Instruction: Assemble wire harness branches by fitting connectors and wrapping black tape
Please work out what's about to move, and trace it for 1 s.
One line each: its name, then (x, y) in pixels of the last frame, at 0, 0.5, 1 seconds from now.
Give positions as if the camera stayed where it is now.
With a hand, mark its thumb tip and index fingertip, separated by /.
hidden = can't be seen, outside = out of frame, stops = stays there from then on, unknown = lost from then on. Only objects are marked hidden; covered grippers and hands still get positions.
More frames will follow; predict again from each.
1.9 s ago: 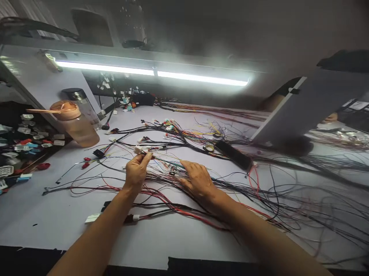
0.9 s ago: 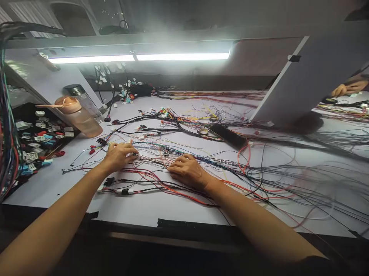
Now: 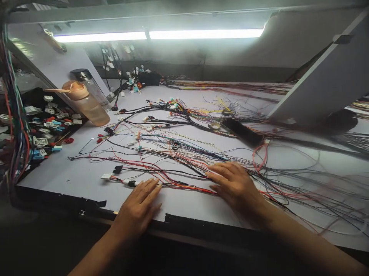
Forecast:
left hand: (156, 202)/(163, 185) (149, 186)/(154, 176) (145, 194)/(149, 187)
right hand: (212, 185)/(206, 178) (173, 202)/(170, 197) (180, 185)/(174, 188)

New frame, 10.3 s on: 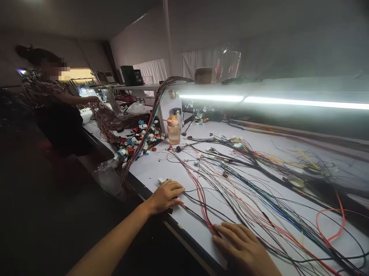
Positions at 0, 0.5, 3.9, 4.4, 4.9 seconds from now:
loose multicolored wire harness with connectors: (242, 203) (242, 203) (267, 213) (272, 214) (273, 211)
left hand: (183, 204)/(186, 191) (186, 192)/(188, 188) (198, 200)/(197, 180) (196, 200)/(200, 197) (190, 202)/(199, 202)
right hand: (221, 250)/(214, 237) (231, 246)/(223, 237) unknown

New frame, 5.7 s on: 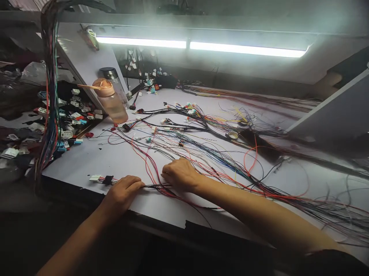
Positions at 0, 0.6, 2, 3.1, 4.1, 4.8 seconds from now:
loose multicolored wire harness with connectors: (202, 170) (206, 169) (211, 177) (208, 172) (215, 169) (212, 170)
left hand: (138, 187)/(145, 186) (138, 191)/(148, 187) (165, 188)/(172, 180) (161, 179)/(168, 174) (168, 173)/(169, 171) (163, 170)/(166, 160)
right hand: (163, 174)/(169, 177) (167, 162)/(170, 162) (217, 234)/(221, 227) (229, 203)/(224, 177) (241, 168)/(238, 172) (265, 194)/(260, 198)

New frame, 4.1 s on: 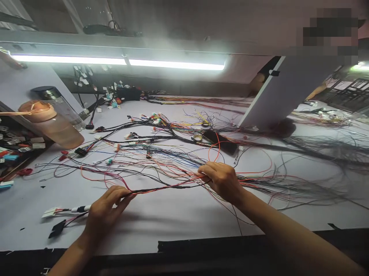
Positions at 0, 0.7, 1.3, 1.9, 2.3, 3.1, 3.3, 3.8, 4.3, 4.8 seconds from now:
loose multicolored wire harness with connectors: (182, 178) (181, 179) (181, 179) (172, 175) (173, 170) stops
black taped wire harness: (173, 135) (173, 135) (173, 135) (173, 135) (167, 132) (166, 131) (166, 128) (166, 126) (167, 128) (170, 130)
left hand: (132, 197)/(132, 195) (128, 194)/(131, 181) (134, 199)/(137, 184) (152, 177)/(151, 179) (157, 173)/(161, 167) stops
right hand: (201, 172)/(201, 175) (227, 190)/(224, 194) (234, 183)/(221, 165) (169, 141)/(166, 137) (160, 138)/(160, 138) (162, 136)/(162, 137) (162, 132)/(162, 134) (162, 128)/(162, 131) (159, 129)/(157, 125) (171, 115)/(167, 115)

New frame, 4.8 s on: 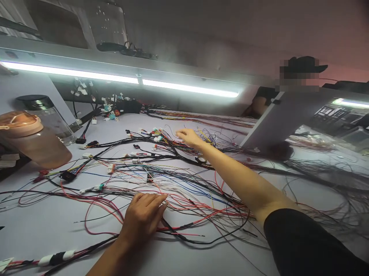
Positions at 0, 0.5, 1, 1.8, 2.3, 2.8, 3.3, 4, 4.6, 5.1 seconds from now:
black taped wire harness: (174, 150) (170, 151) (171, 148) (171, 147) (169, 149) (168, 148) (169, 145) (173, 141) (171, 144) (171, 150)
right hand: (177, 134)/(172, 133) (167, 157)/(163, 158) (166, 152)/(166, 153) (164, 151)/(167, 152) (161, 159)/(162, 155) (158, 154)/(161, 153) (159, 146)/(164, 146) (163, 137)/(168, 142) (163, 147)/(162, 147) (163, 157)/(160, 153)

